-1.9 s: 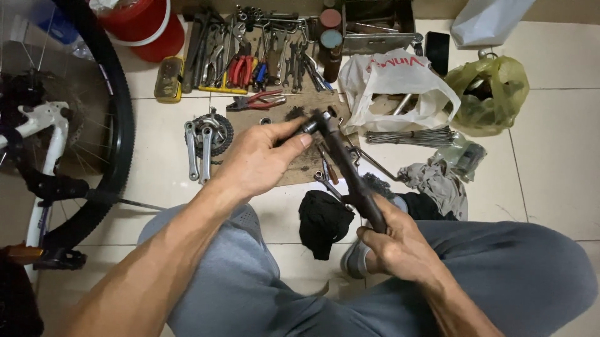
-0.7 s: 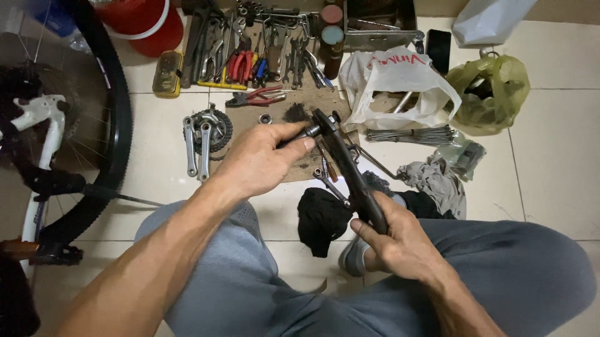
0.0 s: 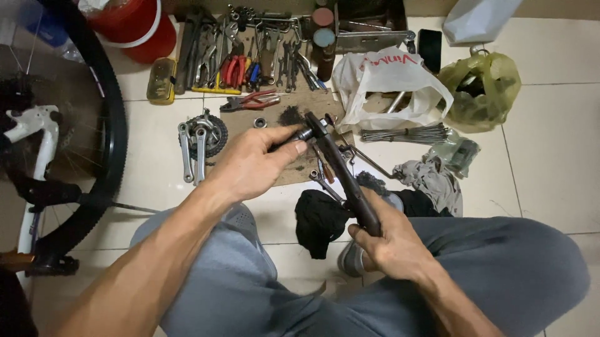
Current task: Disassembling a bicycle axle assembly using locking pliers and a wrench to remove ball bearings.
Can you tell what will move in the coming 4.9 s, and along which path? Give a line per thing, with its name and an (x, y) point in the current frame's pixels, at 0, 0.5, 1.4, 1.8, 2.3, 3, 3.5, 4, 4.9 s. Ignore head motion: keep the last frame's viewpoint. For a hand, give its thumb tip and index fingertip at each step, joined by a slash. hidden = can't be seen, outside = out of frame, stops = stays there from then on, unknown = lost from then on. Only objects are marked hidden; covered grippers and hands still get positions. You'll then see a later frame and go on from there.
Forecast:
left hand: (302, 146)/(306, 132) (304, 150)/(305, 130) (298, 141)/(299, 123) (301, 143)/(302, 128) (300, 145)/(300, 122) (298, 148)/(298, 135) (302, 152)/(303, 150) (303, 149)/(302, 141) (301, 153)/(303, 143)
right hand: (352, 229)/(352, 191) (357, 231)/(349, 194) (364, 236)/(367, 229) (352, 227)/(359, 223) (350, 226)/(349, 212) (345, 225)/(359, 179) (347, 228)/(345, 202) (345, 226)/(342, 195) (344, 232)/(346, 216)

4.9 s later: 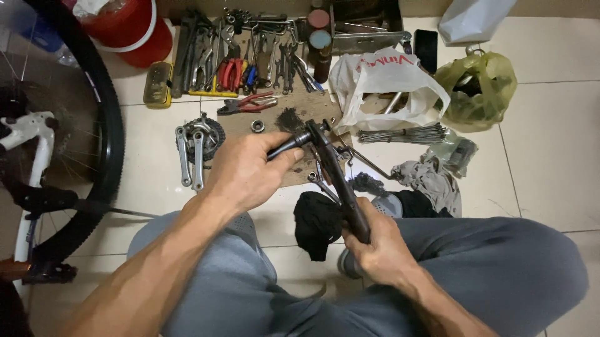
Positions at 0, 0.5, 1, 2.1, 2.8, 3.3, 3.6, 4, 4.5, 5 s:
dark locking pliers: (338, 181) (337, 181) (336, 181) (264, 173) (271, 183) (256, 193) (264, 200) (258, 174) (266, 177) (253, 214)
dark steel axle: (284, 147) (284, 147) (284, 147) (229, 133) (245, 136) (231, 145) (233, 149) (209, 145) (221, 147) (219, 175)
grey steel wool scrubber: (367, 183) (367, 183) (367, 183) (367, 183) (359, 184) (347, 129) (267, 140) (275, 165) (256, 161) (342, 166)
left hand: (298, 156)/(300, 146) (298, 154)/(291, 137) (298, 153)/(294, 143) (270, 147)/(278, 174) (249, 172)/(288, 193) (219, 163)/(283, 182) (232, 173)/(283, 190) (258, 178)/(246, 152) (266, 183)/(258, 158) (237, 181)/(257, 194)
right hand: (343, 234)/(345, 218) (340, 231)/(346, 219) (335, 228)/(349, 223) (300, 214)/(296, 197) (363, 192)/(367, 175) (347, 134)/(354, 117) (290, 149)/(284, 115) (289, 139)/(285, 135) (284, 148)/(287, 139) (361, 169)/(360, 159)

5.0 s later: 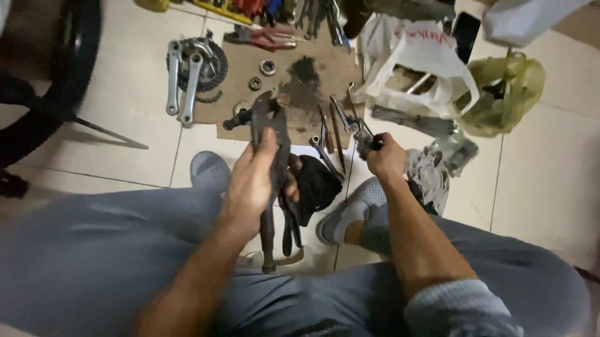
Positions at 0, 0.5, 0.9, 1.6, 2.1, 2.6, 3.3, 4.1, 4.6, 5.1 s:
dark locking pliers: (277, 173) (278, 180) (288, 186) (311, 198) (297, 200) (296, 192) (288, 164) stops
dark steel axle: (247, 115) (284, 125) (297, 138) (326, 161) (313, 165) (302, 156) (300, 127) (303, 126) (303, 127) (305, 132)
grey steel wool scrubber: (367, 142) (362, 154) (358, 164) stops
silver socket wrench: (327, 159) (327, 159) (324, 152) (340, 153) (332, 173) (333, 151) (327, 163) (330, 124) stops
left hand: (269, 130)/(283, 150) (251, 139)/(305, 174) (268, 146)/(308, 178) (312, 162)/(308, 183) (304, 170)/(302, 186) (307, 147)/(298, 171) (291, 128)/(284, 147) (299, 133)/(298, 145) (299, 135)/(297, 145) (305, 137)/(297, 148)
right hand: (376, 150)/(376, 140) (352, 167)/(359, 166) (333, 164)/(334, 157) (331, 166)/(329, 159) (326, 163)/(327, 165) (323, 142)/(319, 140) (305, 168)/(320, 164) (319, 124)/(318, 120) (309, 122)/(311, 121) (312, 124)/(315, 126)

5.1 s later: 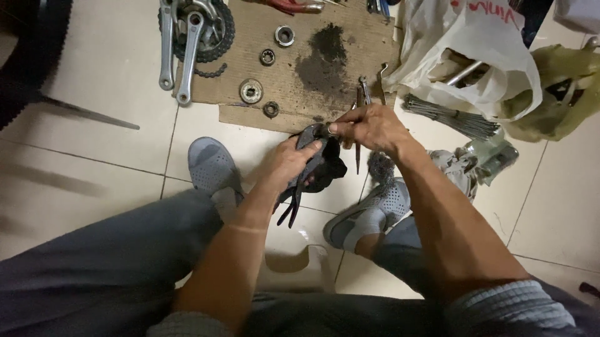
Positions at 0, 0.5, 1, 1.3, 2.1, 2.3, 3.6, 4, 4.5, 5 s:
dark locking pliers: (299, 175) (301, 176) (300, 174) (298, 174) (301, 175) (307, 177) (301, 175) (302, 179) (312, 174) (304, 175)
dark steel axle: (322, 132) (324, 132) (323, 130) (321, 131) (322, 133) (321, 134) (324, 139) (327, 143) (326, 140) (326, 137)
silver socket wrench: (356, 132) (363, 132) (354, 132) (354, 138) (356, 134) (353, 141) (367, 126) (372, 145) (338, 150) (353, 150)
left hand: (321, 142)/(310, 150) (313, 138)/(306, 146) (310, 138)/(305, 147) (330, 142)/(316, 145) (315, 139)/(308, 147) (318, 139)/(318, 150) (310, 129)/(306, 150) (311, 134)/(312, 154) (299, 128)/(306, 140) (304, 125)/(300, 143)
right hand: (331, 124)/(334, 124) (343, 129)/(341, 114) (342, 112)/(338, 128) (336, 127)/(334, 127) (326, 133)/(327, 125) (326, 131)/(328, 124) (330, 141)/(329, 136) (338, 148)/(335, 136) (317, 118)/(323, 120) (325, 127)/(329, 122)

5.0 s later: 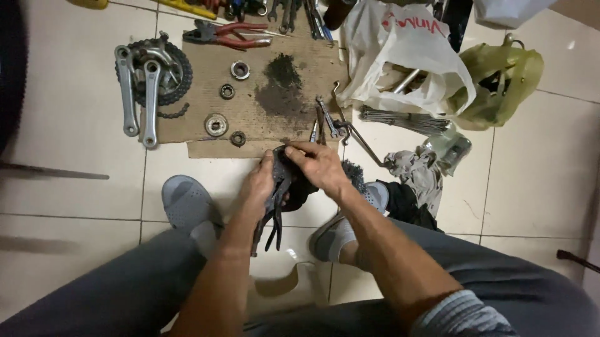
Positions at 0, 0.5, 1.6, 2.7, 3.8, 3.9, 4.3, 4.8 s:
silver socket wrench: (315, 166) (326, 155) (328, 153) (322, 169) (302, 171) (313, 166) (316, 160) (319, 147)
left hand: (266, 150)/(268, 167) (273, 150)/(277, 165) (280, 155)/(282, 175) (274, 153)/(277, 163) (264, 170)/(266, 163) (261, 156)/(273, 169) (266, 149)/(277, 166) (262, 156)/(268, 171)
right hand: (285, 149)/(289, 144) (294, 156)/(289, 147) (298, 163)/(293, 155) (292, 155)/(289, 150) (285, 147)/(290, 144) (291, 148)/(295, 142) (286, 153)/(283, 142) (285, 158)/(281, 149)

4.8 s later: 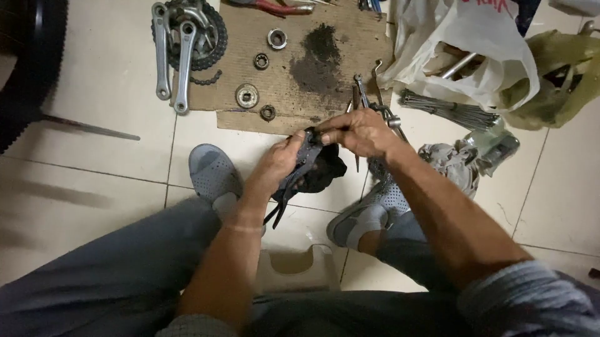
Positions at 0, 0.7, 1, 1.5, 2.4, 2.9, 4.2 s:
dark locking pliers: (293, 175) (306, 177) (297, 176) (289, 176) (300, 173) (290, 174) (309, 177)
silver socket wrench: (356, 129) (335, 150) (354, 141) (353, 132) (352, 142) (351, 130) (348, 142)
left hand: (295, 133)/(298, 149) (294, 133)/(300, 142) (286, 131)/(293, 153) (293, 130)/(297, 144) (286, 127)/(296, 150) (294, 129)/(296, 146) (298, 130)/(305, 139)
right hand: (319, 137)/(315, 127) (320, 126)/(322, 124) (325, 129)/(327, 120) (315, 136)/(313, 127) (338, 121)/(336, 118) (313, 137)/(308, 129) (338, 121)/(338, 124)

